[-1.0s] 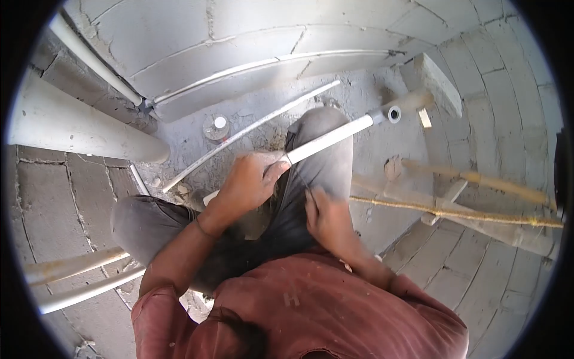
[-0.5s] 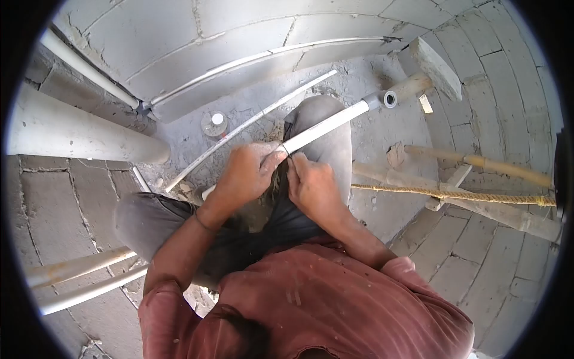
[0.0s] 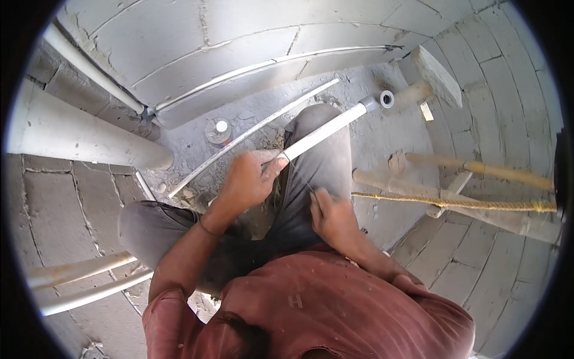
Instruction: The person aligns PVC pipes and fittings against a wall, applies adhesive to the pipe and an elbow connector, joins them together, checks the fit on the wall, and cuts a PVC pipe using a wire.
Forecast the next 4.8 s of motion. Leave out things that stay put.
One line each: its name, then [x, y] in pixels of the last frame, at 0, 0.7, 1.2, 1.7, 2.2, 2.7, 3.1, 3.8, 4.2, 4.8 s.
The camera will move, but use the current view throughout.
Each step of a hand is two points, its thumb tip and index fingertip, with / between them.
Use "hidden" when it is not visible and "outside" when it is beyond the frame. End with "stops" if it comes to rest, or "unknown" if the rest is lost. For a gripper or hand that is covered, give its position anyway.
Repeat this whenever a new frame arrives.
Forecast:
white PVC pipe with grey elbow: [300, 147] [300, 146] [297, 146] [300, 147] [302, 150] [294, 156] [225, 179] [172, 181] [156, 188] [165, 201]
thin cutting wire: [302, 178] [296, 167] [302, 178] [297, 168] [297, 168] [290, 185] [256, 190] [188, 198] [174, 206] [179, 220]
left hand: [283, 160]/[280, 161] [285, 158]/[280, 163] [282, 157]/[278, 164] [285, 161]/[279, 169] [291, 163]/[286, 169] [280, 175]/[272, 186] [222, 205]/[216, 206] [169, 208]/[163, 203] [157, 213]/[144, 209] [165, 224]/[159, 220]
right hand: [312, 199]/[319, 202] [303, 185]/[310, 187] [312, 198]/[319, 202] [302, 183]/[308, 184] [298, 177]/[305, 181] [300, 200]/[308, 203] [250, 221]/[260, 220] [200, 214]/[207, 208] [185, 217]/[192, 214] [190, 226]/[198, 225]

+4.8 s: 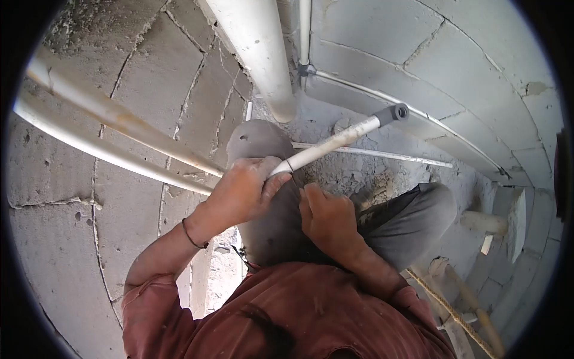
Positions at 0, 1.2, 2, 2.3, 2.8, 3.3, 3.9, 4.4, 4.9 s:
white PVC pipe with grey elbow: [302, 159] [316, 150] [322, 152] [321, 149] [313, 143] [323, 146] [332, 162] [327, 157] [321, 150]
thin cutting wire: [297, 182] [304, 164] [307, 172] [305, 165] [315, 180] [307, 161] [317, 176] [311, 174] [312, 171]
left hand: [286, 177]/[280, 167] [299, 166]/[300, 162] [300, 165]/[299, 164] [304, 166]/[302, 164] [297, 159]/[300, 163] [306, 162]/[305, 169] [310, 176]/[315, 169] [305, 165]/[304, 167] [301, 161]/[299, 168]
right hand: [302, 194]/[309, 200] [307, 183]/[313, 184] [313, 193]/[317, 191] [312, 179]/[315, 179] [323, 197]/[329, 200] [313, 183]/[318, 184] [318, 190]/[324, 191] [318, 191]/[325, 193] [319, 188]/[324, 187]

